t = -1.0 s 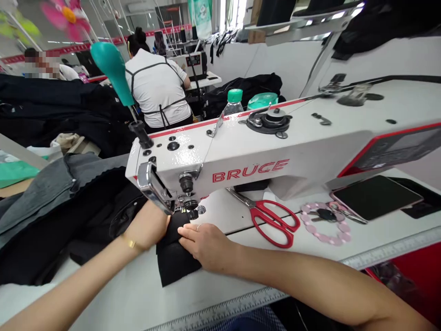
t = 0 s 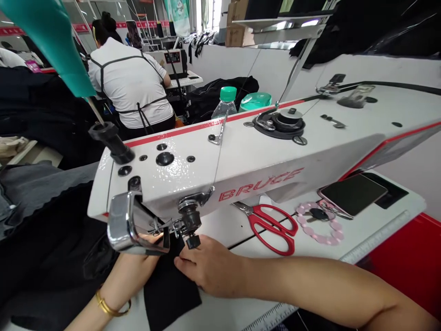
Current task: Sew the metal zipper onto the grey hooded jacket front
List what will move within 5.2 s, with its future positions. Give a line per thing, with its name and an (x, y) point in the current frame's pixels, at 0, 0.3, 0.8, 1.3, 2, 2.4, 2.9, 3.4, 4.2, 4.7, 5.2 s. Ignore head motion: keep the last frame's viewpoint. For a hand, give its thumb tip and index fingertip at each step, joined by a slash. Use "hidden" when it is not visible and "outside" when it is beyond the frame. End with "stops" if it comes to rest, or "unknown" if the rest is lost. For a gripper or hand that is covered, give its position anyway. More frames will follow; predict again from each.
grey jacket with black lining and hem: (59, 244) (60, 248) (57, 245) (55, 246) (3, 260) (7, 266) outside (3, 263) (60, 245) stops
left hand: (164, 241)/(168, 235) (165, 252)/(177, 240) (168, 257)/(182, 248) (169, 254)/(177, 247) (168, 256)/(176, 245) (172, 252)/(179, 240) (173, 256)/(178, 251) (168, 249)/(183, 241) (172, 255)/(178, 250) (172, 260)/(181, 255) (173, 259)/(181, 257)
right hand: (189, 267)/(178, 260) (188, 278)/(181, 271) (189, 288)/(186, 286) (186, 271)/(183, 275) (182, 274)/(174, 276) (179, 275)/(176, 276) (177, 277)/(174, 276) (184, 275)/(170, 276) (190, 286)/(182, 278) (190, 291)/(186, 285) (188, 294)/(190, 291)

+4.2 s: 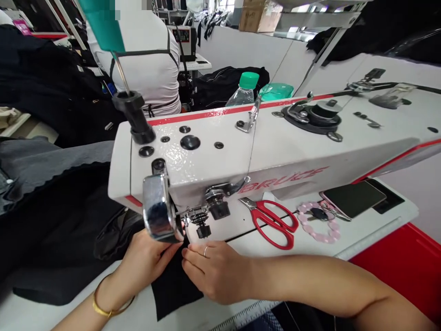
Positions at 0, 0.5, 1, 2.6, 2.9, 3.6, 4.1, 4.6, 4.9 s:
grey jacket with black lining and hem: (62, 225) (63, 221) (63, 224) (65, 223) (68, 224) (72, 219) (68, 218) (80, 217) (73, 214)
left hand: (175, 242)/(181, 237) (176, 247)/(184, 242) (177, 246)/(184, 244) (179, 241)/(181, 237) (173, 244)/(184, 236) (170, 230)/(177, 231) (164, 231)/(172, 230) (164, 228)/(169, 230) (164, 224)/(171, 221)
right hand: (193, 272)/(185, 264) (193, 277)/(189, 271) (191, 279)/(191, 276) unknown

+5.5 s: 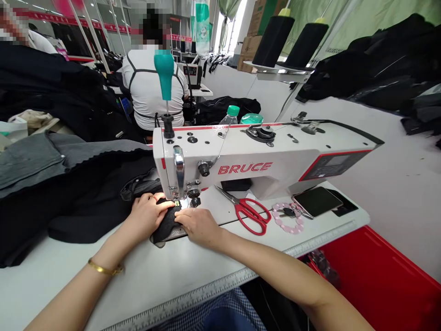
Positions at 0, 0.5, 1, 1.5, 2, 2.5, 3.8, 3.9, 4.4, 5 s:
grey jacket with black lining and hem: (76, 188) (46, 202) (64, 195) (19, 264) outside outside outside outside outside outside
left hand: (167, 208)/(173, 205) (149, 260)/(160, 248) (84, 172)/(50, 149) (53, 219)/(42, 203) outside outside outside outside outside outside
right hand: (182, 221)/(177, 222) (172, 269)/(162, 258) (152, 258)/(143, 240) (153, 328)/(143, 323) outside outside outside outside outside outside

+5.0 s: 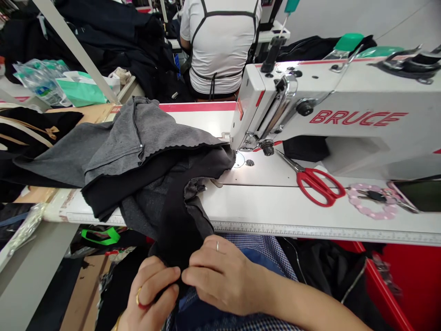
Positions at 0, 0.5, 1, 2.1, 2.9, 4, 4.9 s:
grey jacket with black lining and hem: (146, 173) (148, 170) (148, 171) (147, 170) (154, 172) (168, 169) (147, 165)
left hand: (167, 278)/(176, 289) (169, 274)/(178, 287) (169, 271)/(178, 285) (182, 258)/(195, 253) (202, 252)/(204, 257) (228, 246)/(239, 232) (227, 236)/(231, 231)
right hand: (196, 278)/(186, 277) (201, 277)/(191, 269) (201, 274)/(198, 276) (204, 256)/(198, 254) (206, 261)/(209, 261) (241, 244)/(233, 236) (234, 238)/(230, 232)

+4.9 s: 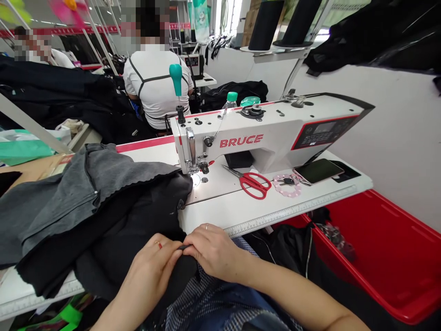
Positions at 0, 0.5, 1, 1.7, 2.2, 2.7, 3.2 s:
grey jacket with black lining and hem: (96, 211) (102, 211) (113, 215) (108, 203) (118, 184) (138, 181) (141, 175)
left hand: (180, 251)/(186, 246) (182, 247)/(186, 245) (191, 236)/(194, 237) (197, 199)/(194, 206) (193, 193)/(193, 193) (182, 194)/(193, 189) (186, 189)/(193, 187)
right hand: (185, 250)/(186, 248) (188, 245)/(185, 242) (199, 238)/(193, 235) (201, 201)/(204, 205) (194, 185)/(197, 186) (192, 185)/(198, 186) (198, 187)/(197, 190)

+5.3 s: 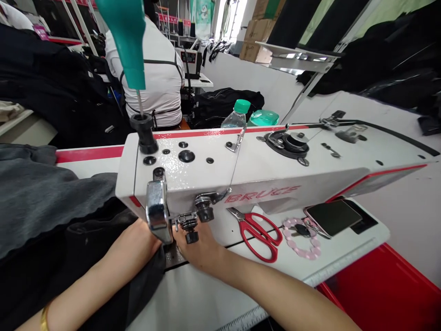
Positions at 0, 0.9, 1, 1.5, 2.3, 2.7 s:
grey jacket with black lining and hem: (62, 234) (2, 270) outside (7, 272) outside (9, 275)
left hand: (158, 233)/(155, 246) (128, 264)/(149, 234) (128, 263)/(156, 238) (122, 244)/(132, 243) (149, 272)/(160, 243) (167, 244)/(161, 238)
right hand: (178, 230)/(177, 238) (174, 240)/(167, 230) (173, 238)/(168, 226) (153, 267)/(168, 238) (179, 247)/(179, 252) (181, 244)/(181, 248)

